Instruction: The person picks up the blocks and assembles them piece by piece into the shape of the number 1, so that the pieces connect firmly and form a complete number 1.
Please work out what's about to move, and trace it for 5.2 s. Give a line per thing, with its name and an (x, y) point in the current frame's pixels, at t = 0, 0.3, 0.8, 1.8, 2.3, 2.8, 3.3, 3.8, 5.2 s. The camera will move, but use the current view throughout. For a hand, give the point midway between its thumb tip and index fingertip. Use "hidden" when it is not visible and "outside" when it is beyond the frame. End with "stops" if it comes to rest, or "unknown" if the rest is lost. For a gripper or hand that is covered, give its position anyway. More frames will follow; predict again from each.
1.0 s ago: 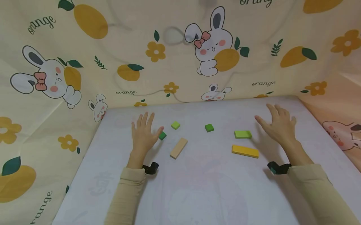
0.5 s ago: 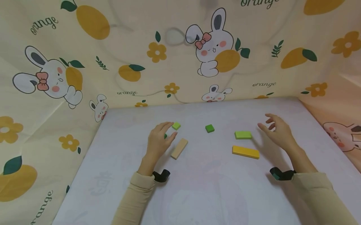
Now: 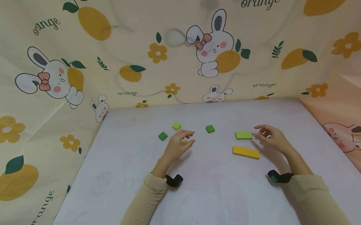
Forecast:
long yellow block: (246, 153) (246, 153) (246, 153) (246, 153) (247, 152) (243, 154) (239, 158) (229, 160) (207, 167)
left hand: (198, 137) (207, 141) (224, 148) (239, 150) (240, 150) (236, 152) (232, 157) (222, 159) (201, 167)
right hand: (258, 132) (254, 134) (252, 135) stops

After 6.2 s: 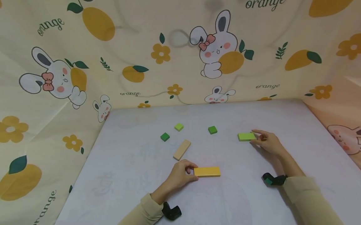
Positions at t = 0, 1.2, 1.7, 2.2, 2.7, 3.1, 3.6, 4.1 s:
light green rectangular block: (246, 137) (246, 136) (246, 136) (241, 139) (236, 142) (230, 145) (220, 151) (215, 155)
right hand: (254, 135) (251, 138) (250, 138) (245, 139) (240, 141) (233, 145) (224, 152) (218, 156)

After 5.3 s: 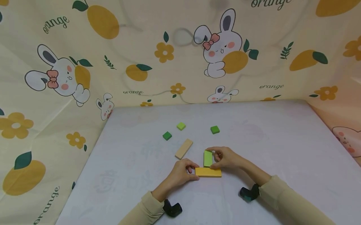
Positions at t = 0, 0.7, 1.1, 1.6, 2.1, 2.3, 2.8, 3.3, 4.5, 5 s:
left hand: (202, 173) (202, 173) (202, 173) (202, 173) (202, 172) (201, 169) (195, 157) (188, 150) stops
right hand: (211, 159) (210, 160) (209, 159) (210, 158) (214, 162) (213, 164) stops

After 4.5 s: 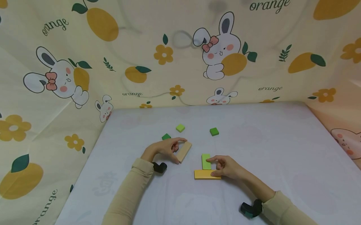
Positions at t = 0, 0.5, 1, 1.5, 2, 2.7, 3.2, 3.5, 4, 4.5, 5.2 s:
long plain wooden block: (184, 152) (185, 151) (189, 145) (194, 142) (198, 141) (204, 143) stops
left hand: (186, 151) (188, 150) (192, 145) (197, 142) (201, 141) (207, 142) (207, 143) (206, 144) (206, 143) (205, 143) (205, 160)

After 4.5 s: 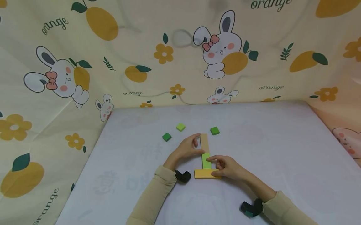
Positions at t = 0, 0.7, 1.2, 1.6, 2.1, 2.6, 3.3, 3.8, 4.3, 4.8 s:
small dark green square block: (215, 131) (215, 131) (215, 131) (215, 131) (215, 131) (215, 131) (213, 130) (211, 129) (207, 129) (205, 130)
left hand: (206, 143) (205, 159) (208, 167) stops
right hand: (212, 167) (214, 162) (217, 149) (220, 137) (221, 130) (219, 131) (217, 130) (216, 128) (212, 128) (210, 129)

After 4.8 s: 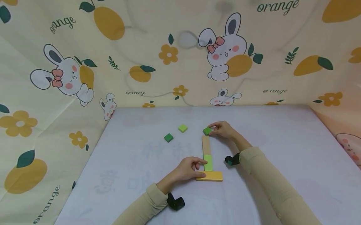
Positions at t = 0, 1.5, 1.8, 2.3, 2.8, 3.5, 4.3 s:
left hand: (210, 169) (210, 169) (210, 169) (209, 167) (201, 157) (182, 140) (171, 137)
right hand: (212, 131) (216, 132) (217, 137) (217, 157) (215, 169) stops

